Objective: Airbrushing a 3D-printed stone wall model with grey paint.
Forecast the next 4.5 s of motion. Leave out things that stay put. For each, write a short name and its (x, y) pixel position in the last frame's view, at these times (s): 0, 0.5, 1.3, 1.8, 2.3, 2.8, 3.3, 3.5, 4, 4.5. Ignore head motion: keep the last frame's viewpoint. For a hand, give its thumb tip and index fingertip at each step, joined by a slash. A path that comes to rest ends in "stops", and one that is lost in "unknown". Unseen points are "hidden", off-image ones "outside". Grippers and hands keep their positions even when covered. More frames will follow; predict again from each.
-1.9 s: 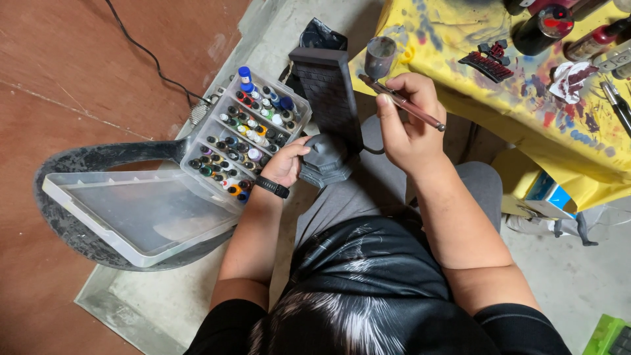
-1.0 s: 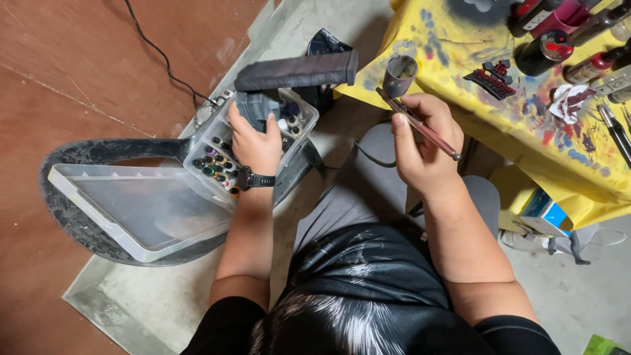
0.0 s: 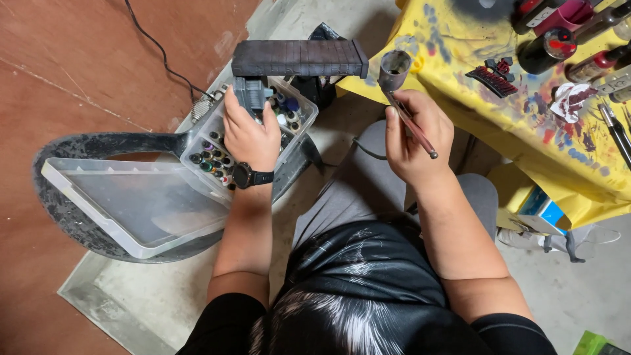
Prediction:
red-handled airbrush with paint cup: (401, 108) (397, 109) (392, 111) (397, 109) (416, 130) (400, 150) (395, 145) (394, 144) (399, 135) (406, 123)
left hand: (265, 100)/(230, 87) (265, 102)/(230, 87) (265, 103)/(229, 89) (265, 103)/(230, 88) (248, 94)/(213, 85) (238, 83)/(202, 80) (228, 87)/(209, 83) (229, 88)/(212, 83) (230, 92)/(216, 86) (235, 97)/(221, 89)
right hand: (393, 106)/(397, 96) (390, 107)/(397, 101) (384, 108)/(391, 104) (389, 106)/(397, 99) (407, 126)/(413, 114) (390, 148)/(397, 134) (385, 146)/(397, 134) (384, 144)/(397, 132) (389, 135)/(402, 125) (398, 123)/(409, 116)

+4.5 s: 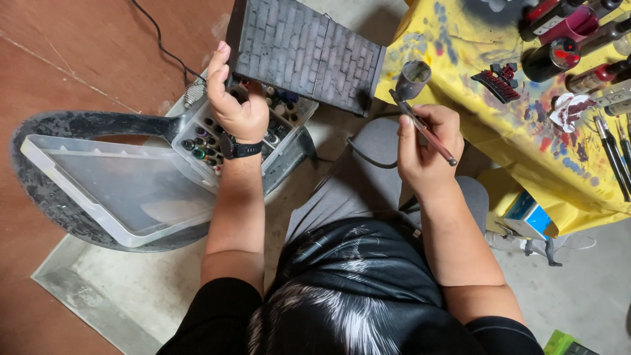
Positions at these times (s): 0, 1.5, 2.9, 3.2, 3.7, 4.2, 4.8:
grey 3D-printed stone wall model: (303, 53) (289, 53) (283, 47) (280, 44) (279, 41) (290, 45) (293, 42)
red-handled airbrush with paint cup: (416, 119) (446, 97) (421, 121) (418, 128) (410, 137) (422, 125) (398, 128)
left hand: (238, 80)/(225, 70) (245, 76)/(212, 59) (243, 74)/(209, 58) (243, 73)/(209, 57) (239, 79)/(207, 57) (235, 80)/(220, 61) (230, 80)/(240, 65)
right hand: (408, 119)/(420, 113) (438, 96)/(448, 87) (411, 123)/(424, 116) (405, 128)/(418, 122) (398, 136)/(409, 129) (412, 126)/(423, 111) (389, 129)/(394, 116)

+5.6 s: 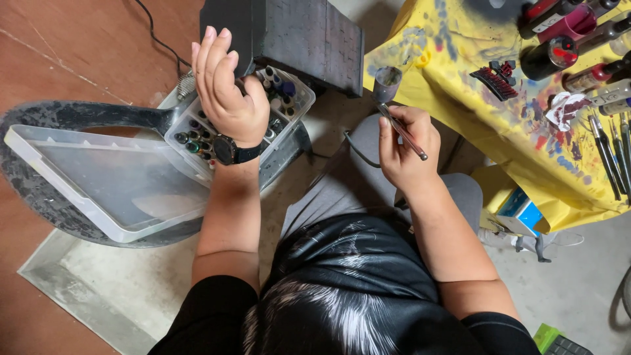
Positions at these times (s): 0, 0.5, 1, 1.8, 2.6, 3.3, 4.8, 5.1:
grey 3D-printed stone wall model: (292, 37) (301, 43) (298, 34) (283, 35) (339, 91) (343, 97) (346, 102) (347, 103)
red-handled airbrush with paint cup: (393, 120) (404, 107) (432, 88) (446, 113) (410, 82) (405, 80) (381, 88) (376, 90)
left hand: (224, 77)/(237, 60) (230, 85)/(244, 66) (246, 62)/(228, 45) (277, 85)/(263, 83) (328, 135)/(329, 140) (331, 138)/(334, 142) (336, 142)/(336, 147) (336, 144)/(336, 148)
right hand: (385, 121)/(397, 111) (396, 106)/(407, 98) (425, 86)/(437, 73) (434, 109)/(446, 97) (403, 82)/(408, 69) (399, 78)/(406, 72) (373, 89)/(382, 82) (368, 90)/(377, 83)

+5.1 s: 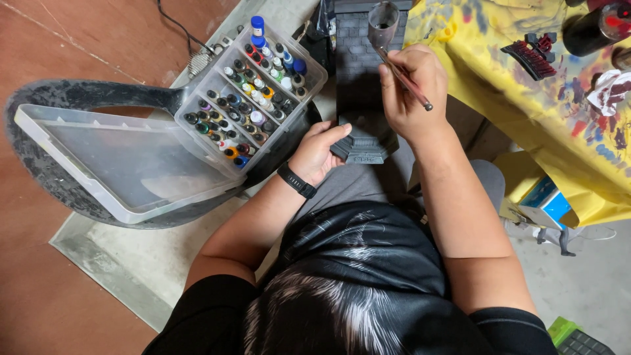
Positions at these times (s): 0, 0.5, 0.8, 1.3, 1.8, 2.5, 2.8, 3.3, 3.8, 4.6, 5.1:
grey 3D-printed stone wall model: (363, 82) (362, 84) (362, 80) (362, 79) (356, 75) (351, 71) (351, 71) (355, 72) (358, 73) stops
red-handled airbrush with paint cup: (394, 67) (386, 68) (404, 60) (435, 59) (442, 71) (443, 69) (441, 69) (430, 69) (417, 71) (393, 78) (407, 75)
left hand: (350, 126)/(350, 131) (350, 126)/(350, 131) (347, 124)/(348, 130) (347, 123)/(350, 127) (342, 121)/(329, 112) (338, 116)/(315, 106) (337, 117)/(316, 105) (339, 118)/(318, 106) (341, 120)/(321, 107) stops
right hand: (385, 66)/(395, 58) (378, 67)/(387, 59) (395, 63)/(407, 53) (427, 59)/(437, 54) (435, 70)/(445, 55) (436, 68)/(448, 59) (435, 68)/(446, 61) (422, 69)/(434, 60) (408, 70)/(420, 63) (384, 76)/(394, 67) (397, 72)/(410, 65)

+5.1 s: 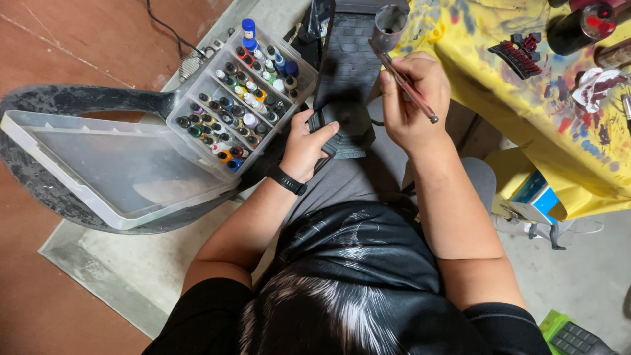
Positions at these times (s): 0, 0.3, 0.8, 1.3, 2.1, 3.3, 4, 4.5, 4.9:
grey 3D-printed stone wall model: (350, 77) (351, 76) (345, 71) (340, 67) (341, 67) (318, 52) (322, 66) stops
red-handled airbrush with paint cup: (397, 75) (405, 75) (411, 76) (415, 75) (423, 74) (431, 74) (421, 75) stops
left hand: (335, 123)/(313, 110) (333, 121)/(313, 109) (332, 120)/(319, 108) (332, 119)/(301, 105) (330, 119)/(302, 106) (309, 103)/(313, 91) (305, 113)/(314, 99) stops
right hand: (388, 72)/(399, 66) (397, 75)/(407, 67) (404, 76)/(414, 65) (407, 69)/(415, 62) (414, 68)/(421, 61) (422, 70)/(433, 54) (410, 71)/(419, 61) (410, 68)/(422, 58) (411, 68)/(423, 58)

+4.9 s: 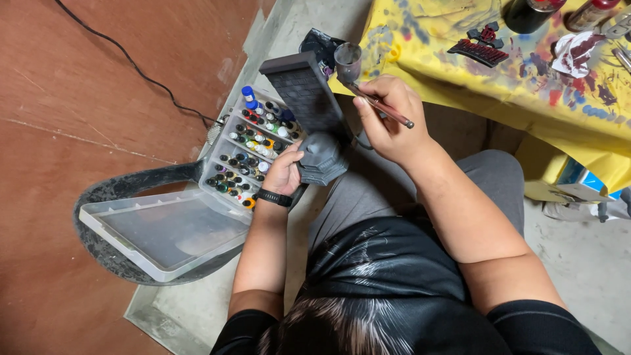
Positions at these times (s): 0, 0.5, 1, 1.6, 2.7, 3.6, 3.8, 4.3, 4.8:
grey 3D-printed stone wall model: (310, 110) (310, 111) (301, 99) (268, 78) (272, 80) (251, 74) (256, 75) (263, 76) (273, 76)
red-handled airbrush with paint cup: (369, 98) (370, 99) (379, 100) (372, 104) (372, 103) (378, 104) (374, 106) (367, 104) (362, 110)
left hand: (304, 153)/(311, 139) (304, 153)/(310, 139) (296, 139)/(271, 131) (254, 120)/(219, 109) (256, 122)/(222, 110) (259, 116)/(252, 116) (266, 118)/(260, 118) (284, 119)/(278, 116) (291, 128)/(290, 116)
right hand: (358, 97)/(364, 87) (359, 98)/(366, 89) (369, 99)/(373, 83) (364, 104)/(368, 94) (365, 104)/(372, 96) (370, 103)/(376, 87) (366, 106)/(370, 91) (359, 104)/(362, 91) (354, 112)/(356, 100)

